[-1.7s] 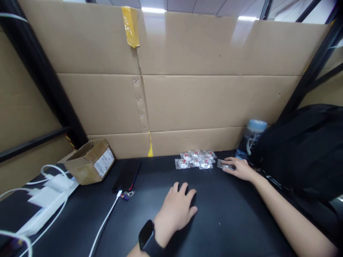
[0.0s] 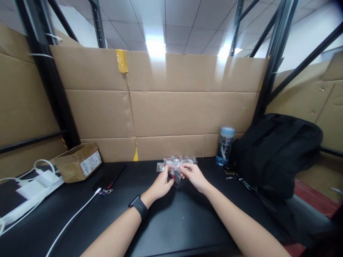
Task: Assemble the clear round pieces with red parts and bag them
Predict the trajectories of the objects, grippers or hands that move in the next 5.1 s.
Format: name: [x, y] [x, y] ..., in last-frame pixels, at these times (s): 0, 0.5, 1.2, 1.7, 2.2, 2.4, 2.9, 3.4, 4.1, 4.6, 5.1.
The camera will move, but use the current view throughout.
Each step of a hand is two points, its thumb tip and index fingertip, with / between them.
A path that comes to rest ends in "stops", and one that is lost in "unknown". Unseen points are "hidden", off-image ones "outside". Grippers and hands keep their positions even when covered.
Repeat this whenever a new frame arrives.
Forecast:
small clear plastic bag: [175, 175] [174, 171] [173, 177] [171, 170] [148, 163] [145, 161] stops
small clear plastic bag: [161, 167] [161, 167] [161, 167] [161, 167] [161, 167] [161, 167] [163, 169] [168, 177] [176, 166] [175, 172] [175, 173]
left hand: [175, 179]/[175, 169] [174, 170]/[175, 171] [172, 173]/[171, 159] [168, 172]/[176, 171] [152, 169]/[150, 165] [152, 168]/[147, 163] [164, 174]/[165, 166] [168, 167]/[169, 166] [172, 169]/[173, 168] [170, 169]/[166, 169] [178, 182]/[179, 165]
right hand: [180, 167]/[178, 170] [178, 170]/[180, 166] [178, 174]/[178, 166] [179, 171]/[178, 164] [181, 170]/[180, 166] [180, 171]/[180, 167] [180, 172]/[179, 169] [178, 172]/[177, 166] [180, 167]/[180, 167] [180, 169]/[183, 167] [179, 172]/[179, 164]

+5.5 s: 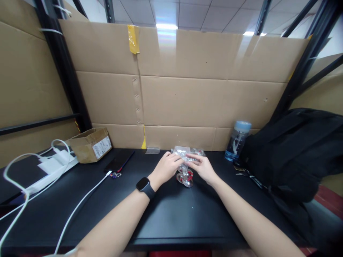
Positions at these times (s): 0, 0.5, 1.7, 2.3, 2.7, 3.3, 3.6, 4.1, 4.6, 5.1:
small clear plastic bag: [182, 158] [154, 149] [153, 149] [153, 149] [153, 149] [153, 149] [153, 149] [153, 149] hidden hidden
small clear plastic bag: hidden hidden [194, 160] [187, 162] [185, 158] [186, 165] [187, 161] [185, 155] [152, 148] [153, 147]
clear round piece with red part: hidden hidden hidden [188, 164] [185, 175] stops
left hand: [180, 165]/[184, 164] [153, 154]/[157, 152] [171, 158]/[172, 156] [187, 165]/[188, 163] [183, 156]/[185, 158] [182, 159]/[184, 154] [188, 168]/[191, 156] [186, 165]/[186, 165] [155, 155]/[156, 151] [156, 156]/[156, 152]
right hand: [187, 163]/[185, 155] [194, 161]/[191, 157] [196, 158]/[193, 160] [192, 156]/[190, 155] [190, 158]/[190, 155] [191, 158]/[190, 154] [193, 156]/[195, 149] [190, 160]/[191, 151] [198, 162]/[196, 155] [200, 166]/[196, 160]

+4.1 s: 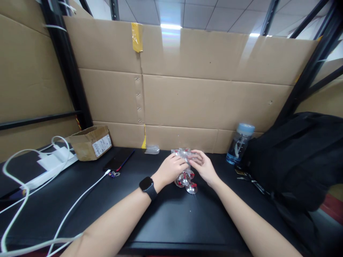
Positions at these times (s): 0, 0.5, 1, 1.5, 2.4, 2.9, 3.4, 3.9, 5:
small clear plastic bag: [185, 156] [152, 148] [154, 147] [151, 149] [151, 149] [151, 149] [151, 149] hidden hidden
small clear plastic bag: hidden [198, 159] [200, 162] [195, 163] [186, 155] [185, 162] [186, 156] [153, 148] [156, 148]
left hand: [186, 167]/[186, 166] [155, 155]/[156, 151] [156, 156]/[156, 152] [169, 152]/[169, 146] [183, 159]/[183, 159] [181, 159]/[184, 158] [186, 172]/[191, 163] [150, 152]/[154, 154] [155, 155]/[159, 150]
right hand: [190, 161]/[192, 152] [198, 164]/[196, 156] [201, 168]/[196, 162] [197, 160]/[198, 157] [192, 160]/[193, 153] [192, 160]/[192, 157] [191, 162]/[192, 150] [195, 162]/[194, 155] [203, 154]/[200, 154]

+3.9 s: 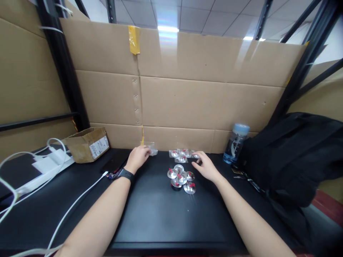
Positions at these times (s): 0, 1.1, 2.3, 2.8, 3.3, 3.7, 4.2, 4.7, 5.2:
small clear plastic bag: [195, 155] [198, 154] [183, 159] [182, 152] [175, 152] [154, 149] stops
small clear plastic bag: hidden hidden hidden hidden hidden [186, 154] [186, 156] [188, 160] [182, 162]
left hand: [148, 153]/[152, 154] [153, 156]/[157, 151] [181, 165]/[182, 165] [177, 155]/[173, 147] [171, 160]/[174, 161] [152, 155]/[155, 154] [153, 157]/[156, 155] [157, 156]/[161, 152] [184, 170]/[185, 156]
right hand: [193, 162]/[192, 155] [200, 154]/[198, 154] [186, 157]/[187, 156] [188, 156]/[192, 151] [184, 161]/[183, 159] [185, 162]/[181, 160] [188, 166]/[185, 160] [193, 158]/[191, 157] [186, 158]/[183, 159]

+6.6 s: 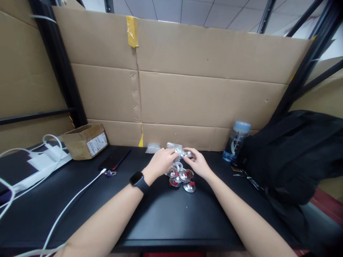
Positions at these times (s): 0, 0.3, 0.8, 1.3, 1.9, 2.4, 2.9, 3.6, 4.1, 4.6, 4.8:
small clear plastic bag: [175, 149] [154, 145] stops
small clear plastic bag: hidden [183, 155] [183, 157] [188, 158] [193, 157] [182, 154] [182, 161] stops
left hand: [172, 159]/[176, 161] [154, 150]/[156, 152] [156, 156]/[157, 152] [155, 155]/[157, 149] [158, 156]/[160, 153] [180, 157]/[181, 153] [182, 162]/[181, 158] [182, 166]/[181, 164] [182, 165]/[181, 164] [181, 163]/[182, 161] [182, 161]/[183, 159]
right hand: [184, 158]/[183, 150] [185, 160]/[183, 154] [183, 163]/[181, 160] [193, 165]/[187, 158] [193, 158]/[191, 157] [186, 155]/[181, 155] [184, 156]/[180, 159] [184, 155]/[179, 156] [184, 155]/[178, 155] stops

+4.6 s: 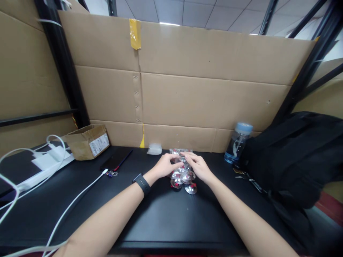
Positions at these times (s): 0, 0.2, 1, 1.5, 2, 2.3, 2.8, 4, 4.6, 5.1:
small clear plastic bag: [183, 162] [183, 161] [182, 156] [183, 153] [184, 157] [185, 158] [185, 152] [155, 147] stops
small clear plastic bag: [188, 153] [188, 153] [188, 153] [188, 153] [188, 153] [188, 153] [188, 153] [188, 153] [194, 158] [189, 156]
clear round piece with red part: hidden hidden hidden [182, 158] [185, 160] [185, 163] [175, 182] stops
left hand: [183, 164]/[184, 162] [184, 162]/[184, 160] [180, 156]/[177, 148] [179, 154]/[175, 149] [179, 156]/[180, 156] [181, 156]/[182, 156] [177, 151]/[177, 148] [158, 157]/[159, 155] [159, 154]/[158, 152] [158, 154]/[157, 152]
right hand: [186, 157]/[179, 155] [186, 156]/[180, 153] [187, 158]/[189, 153] [187, 158]/[189, 151] [189, 156]/[190, 155] [189, 157]/[190, 154] [192, 152]/[194, 149] [186, 162]/[186, 157] [196, 163]/[192, 158] [190, 156]/[193, 151]

